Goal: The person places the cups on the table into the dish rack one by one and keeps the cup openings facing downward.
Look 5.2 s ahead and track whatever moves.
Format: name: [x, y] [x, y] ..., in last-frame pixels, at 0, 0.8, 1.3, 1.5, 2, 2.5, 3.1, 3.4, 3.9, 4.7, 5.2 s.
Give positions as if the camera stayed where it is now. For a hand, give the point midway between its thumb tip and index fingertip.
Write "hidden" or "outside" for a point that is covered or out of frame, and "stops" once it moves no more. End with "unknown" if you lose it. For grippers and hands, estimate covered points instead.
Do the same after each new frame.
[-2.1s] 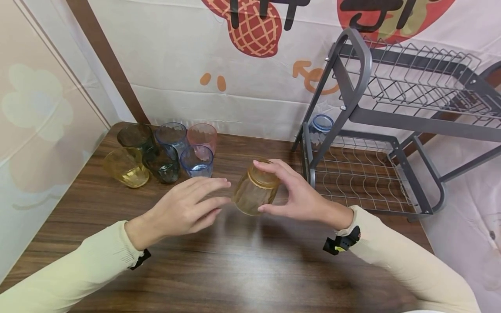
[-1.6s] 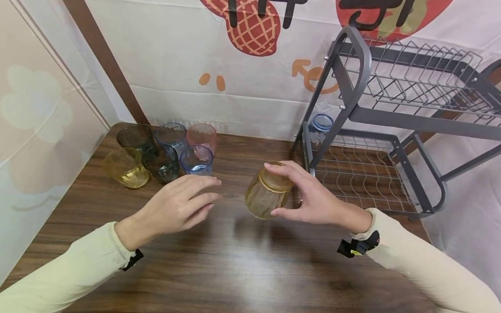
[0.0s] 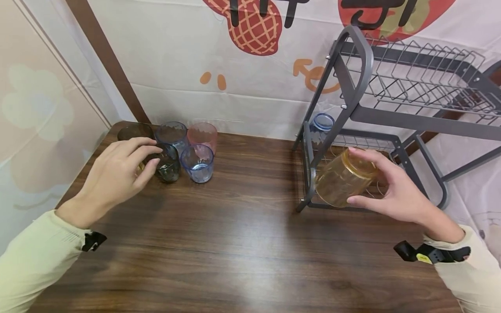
yellow translucent cup: [344, 177] [365, 160] [373, 150] [375, 147] [372, 142] [369, 138] [363, 135] [361, 135] [359, 137] [356, 135] [356, 135]
left hand: [149, 154] [109, 139] [100, 146] [105, 150] [113, 153] [111, 154] [112, 158] [112, 161] [111, 163] stops
right hand: [340, 177] [362, 158] [368, 147] [369, 145] [365, 140] [363, 137] [354, 130] [354, 130] [351, 133] stops

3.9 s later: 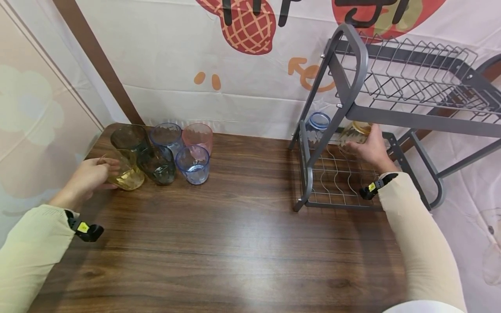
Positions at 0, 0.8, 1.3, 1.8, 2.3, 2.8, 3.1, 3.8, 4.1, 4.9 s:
yellow translucent cup: [126, 171] [126, 171] [126, 171] [126, 171] [126, 171] [125, 171] [122, 170] [115, 168] [112, 166] [110, 158]
left hand: [104, 166] [105, 168] [104, 168] [104, 167] [107, 165] [104, 163] [103, 161] [96, 159] [92, 157] [94, 149]
right hand: [347, 131] [346, 130] [345, 129] [346, 129] [347, 128] [350, 125] [358, 121] [358, 120] [356, 120] [349, 134]

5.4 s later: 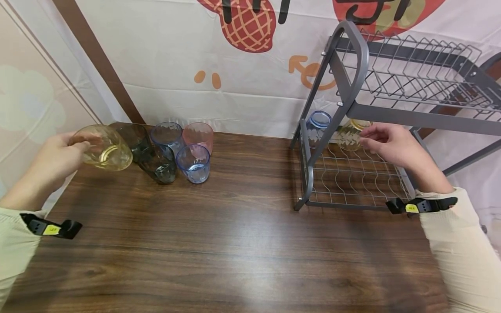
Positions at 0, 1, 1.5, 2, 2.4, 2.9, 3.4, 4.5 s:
yellow translucent cup: [103, 148] [129, 145] [144, 146] [161, 151] [176, 158] [195, 167] [205, 171] [217, 173]
left hand: [86, 142] [114, 136] [131, 134] [147, 135] [162, 136] [182, 143] [192, 151] [208, 166]
right hand: [349, 139] [341, 154] [328, 165] [320, 172] [311, 177] [298, 179] [284, 181] [266, 171]

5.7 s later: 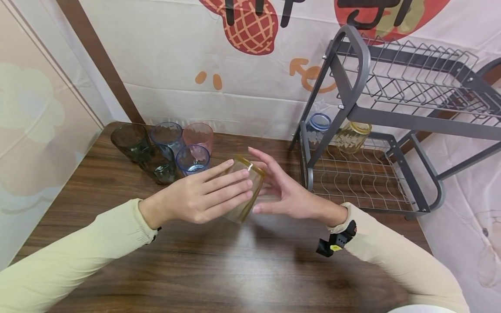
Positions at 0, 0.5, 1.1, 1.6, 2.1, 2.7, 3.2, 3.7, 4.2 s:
yellow translucent cup: [242, 188] [244, 190] [247, 187] [249, 186] [250, 185] [253, 182] [256, 180] [259, 179] [262, 177]
left hand: [230, 192] [232, 197] [234, 195] [236, 194] [234, 195] [228, 201] [216, 190] [194, 173] [158, 151]
right hand: [241, 178] [234, 184] [237, 184] [241, 185] [242, 184] [243, 181] [246, 180] [249, 180] [253, 178]

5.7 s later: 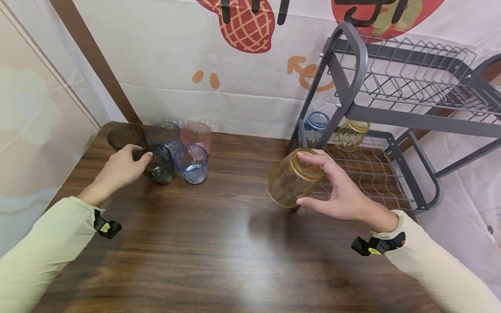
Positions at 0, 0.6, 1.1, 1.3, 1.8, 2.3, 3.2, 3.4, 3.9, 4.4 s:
yellow translucent cup: [294, 178] [319, 175] [335, 175] [343, 173] [364, 157] [381, 144] [395, 139] [395, 138] [391, 140] [386, 140]
right hand: [288, 178] [313, 176] [332, 174] [341, 173] [362, 156] [373, 141] [385, 135] [385, 134] [380, 134] [379, 135]

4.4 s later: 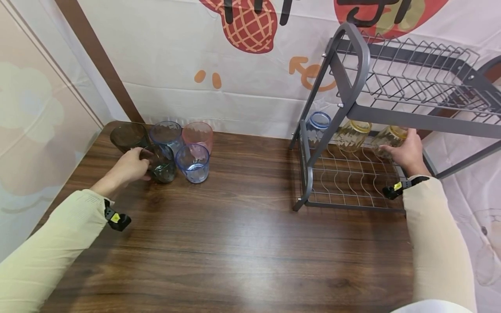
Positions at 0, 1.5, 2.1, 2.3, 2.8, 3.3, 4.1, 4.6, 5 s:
dark green translucent cup: [160, 163] [160, 163] [159, 164] [158, 164] [155, 166] [153, 164] [148, 164] stops
left hand: [140, 156] [140, 156] [138, 157] [136, 157] [134, 157] [132, 156] [128, 155] stops
right hand: [381, 135] [383, 132] [386, 130] [386, 128] [386, 126] [393, 120] [391, 126] [390, 131] [376, 140]

